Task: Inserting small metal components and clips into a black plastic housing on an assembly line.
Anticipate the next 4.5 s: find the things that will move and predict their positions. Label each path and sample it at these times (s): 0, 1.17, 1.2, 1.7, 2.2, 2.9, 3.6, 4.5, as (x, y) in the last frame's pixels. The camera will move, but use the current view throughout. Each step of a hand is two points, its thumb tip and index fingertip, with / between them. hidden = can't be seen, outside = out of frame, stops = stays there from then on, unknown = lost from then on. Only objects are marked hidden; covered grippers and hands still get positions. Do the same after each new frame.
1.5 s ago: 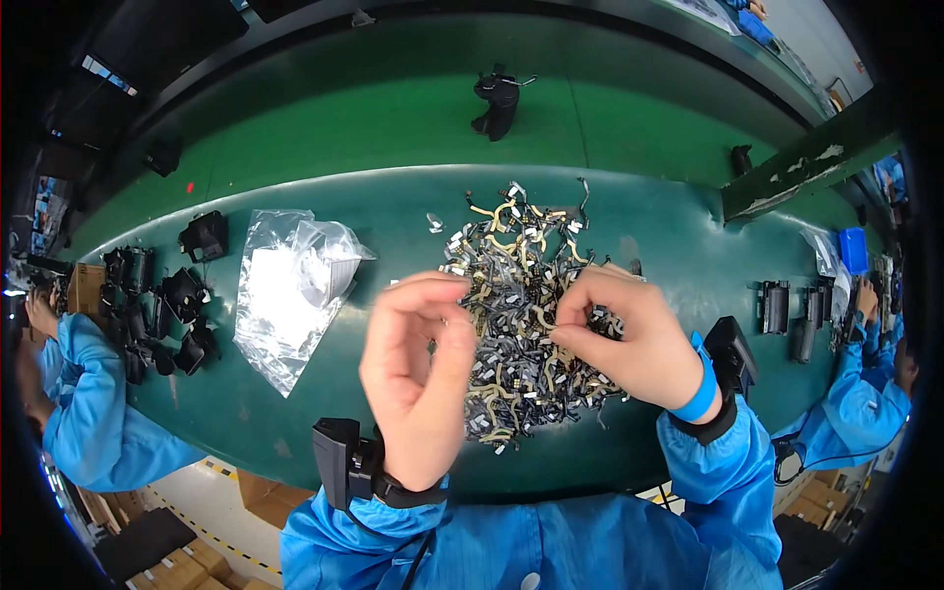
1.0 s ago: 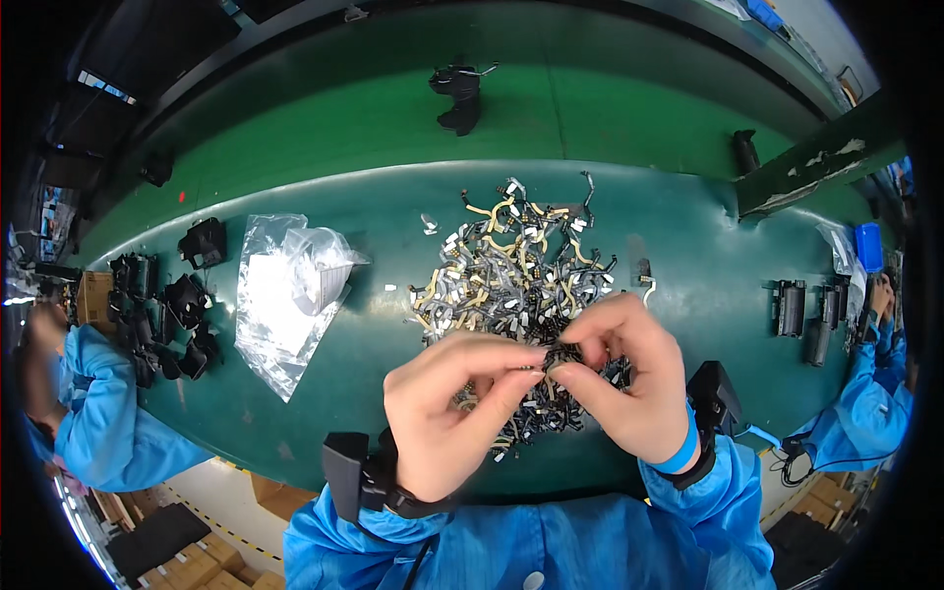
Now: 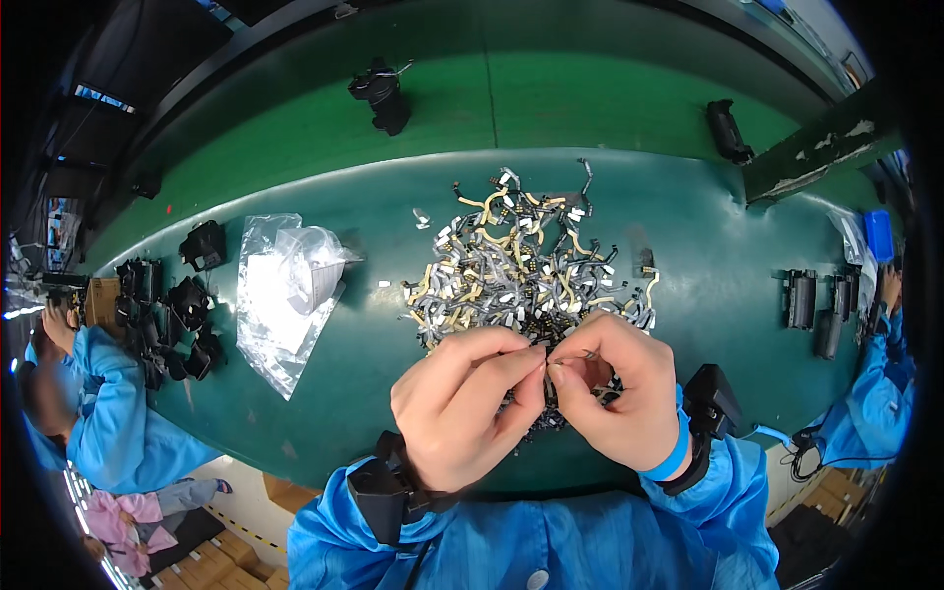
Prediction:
black plastic housing: (726, 130) (726, 130) (726, 130) (726, 130) (726, 130) (596, 71) (579, 70) (608, 323)
yellow and black flex cable: (549, 358) (583, 345) (580, 346) (540, 360) (468, 372) (412, 329) (412, 324) (561, 310)
left hand: (519, 370)/(533, 354) (298, 291)/(283, 284) (314, 295)/(295, 289) (515, 399)/(530, 393) (454, 377)/(444, 370) (397, 336)/(390, 336) (387, 326)/(383, 326) (452, 394)/(538, 343)
right hand: (552, 374)/(561, 362) (588, 338)/(598, 345) (586, 340)/(593, 348) (552, 370)/(548, 394) (675, 148)/(689, 111) (578, 106)/(632, 70) (564, 103)/(593, 50) (541, 384)/(631, 289)

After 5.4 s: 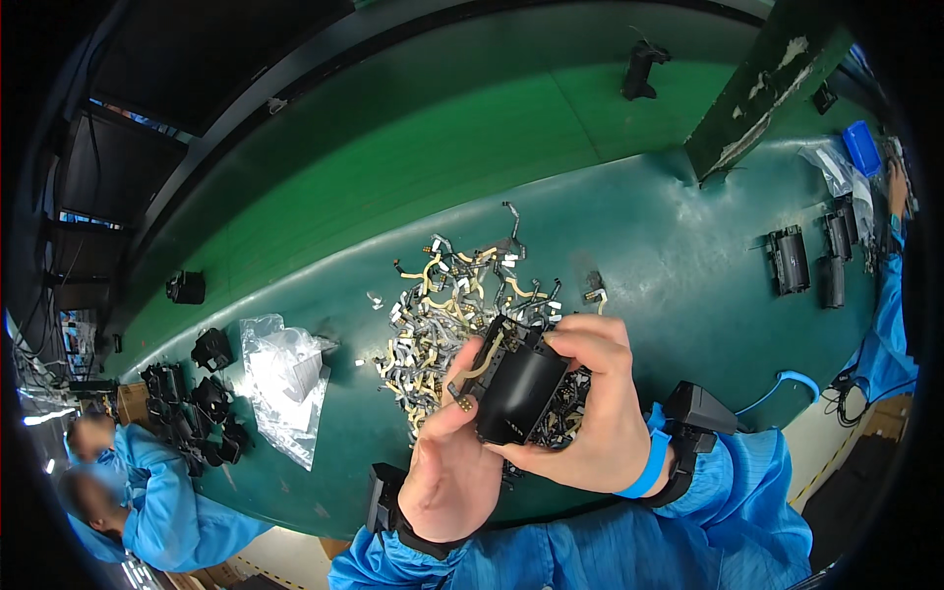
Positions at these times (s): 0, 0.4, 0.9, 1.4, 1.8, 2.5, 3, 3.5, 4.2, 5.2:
black plastic housing: (518, 383) (534, 364) (525, 361) (499, 397) (504, 386) (488, 408) (524, 427) (486, 416) (476, 423) (485, 437)
yellow and black flex cable: (482, 366) (505, 353) (497, 342) (494, 343) (508, 335) (512, 386) hidden hidden hidden hidden
left hand: (415, 445)/(467, 402) (421, 455)/(480, 368) (420, 474)/(480, 367) (426, 454)/(465, 366) (434, 475)/(498, 377) (532, 447)/(469, 401) (543, 479)/(495, 413) (490, 447)/(475, 407) (489, 437)/(475, 430) (494, 449)/(474, 443)
right hand: (504, 436)/(554, 337) (515, 420)/(575, 321) (530, 410)/(549, 317) (509, 451)/(521, 337) (519, 427)/(513, 339) (549, 436)/(524, 356) (559, 391)/(556, 386) (531, 436)/(523, 394) (526, 452)/(509, 423) (538, 459)/(520, 445)

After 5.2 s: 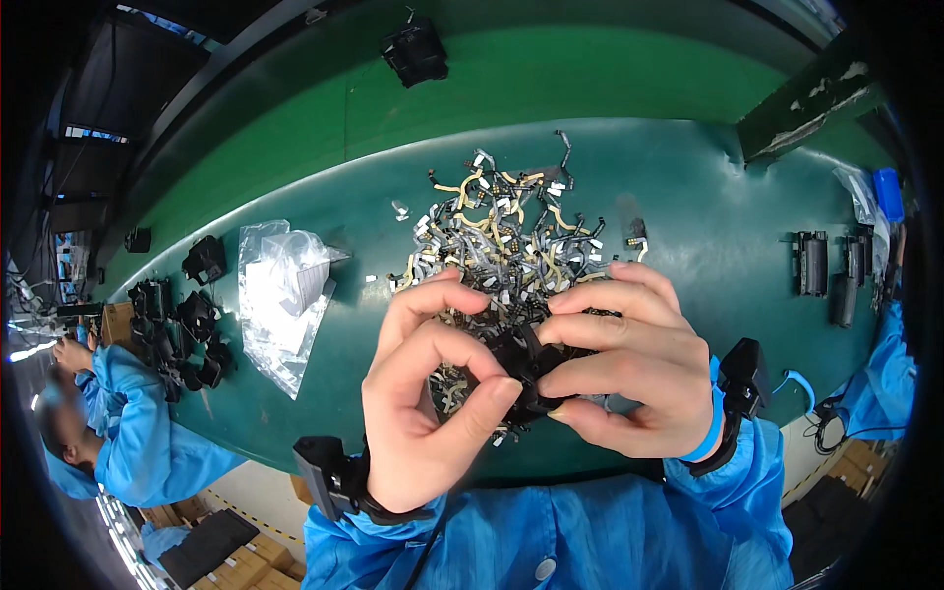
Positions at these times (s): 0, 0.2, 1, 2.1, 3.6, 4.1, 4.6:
black plastic housing: (521, 372) (522, 377) (520, 375) (521, 384) (353, 88) stops
yellow and black flex cable: hidden hidden hidden hidden hidden (565, 236) (611, 251)
left hand: (520, 390)/(500, 380) (505, 393)/(485, 375) (506, 396)/(495, 383) (497, 415)/(497, 386) (383, 352)/(376, 328) (406, 348)/(400, 329) (483, 347)/(466, 293)
right hand: (564, 408)/(555, 387) (562, 410)/(557, 389) (565, 409)/(560, 394) (553, 420)/(543, 373) (560, 82)/(577, 70) (595, 245)/(595, 231) (608, 262)/(618, 255)

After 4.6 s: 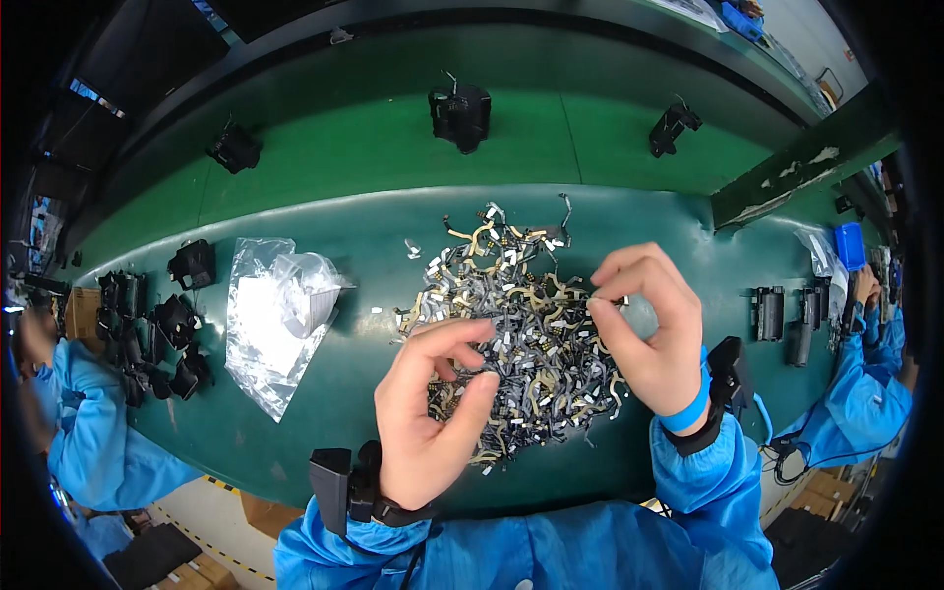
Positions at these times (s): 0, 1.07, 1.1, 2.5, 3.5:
yellow and black flex cable: (602, 301) (563, 388) (557, 389) (581, 354) (557, 371)
left hand: (486, 379)/(479, 329) (495, 387)/(503, 358) (509, 401)/(524, 380) (376, 351)/(370, 338) (510, 414)/(524, 401)
right hand: (598, 310)/(609, 304) (564, 390)/(567, 377) (562, 394)/(565, 381) (555, 382)/(566, 369) (563, 395)/(566, 393)

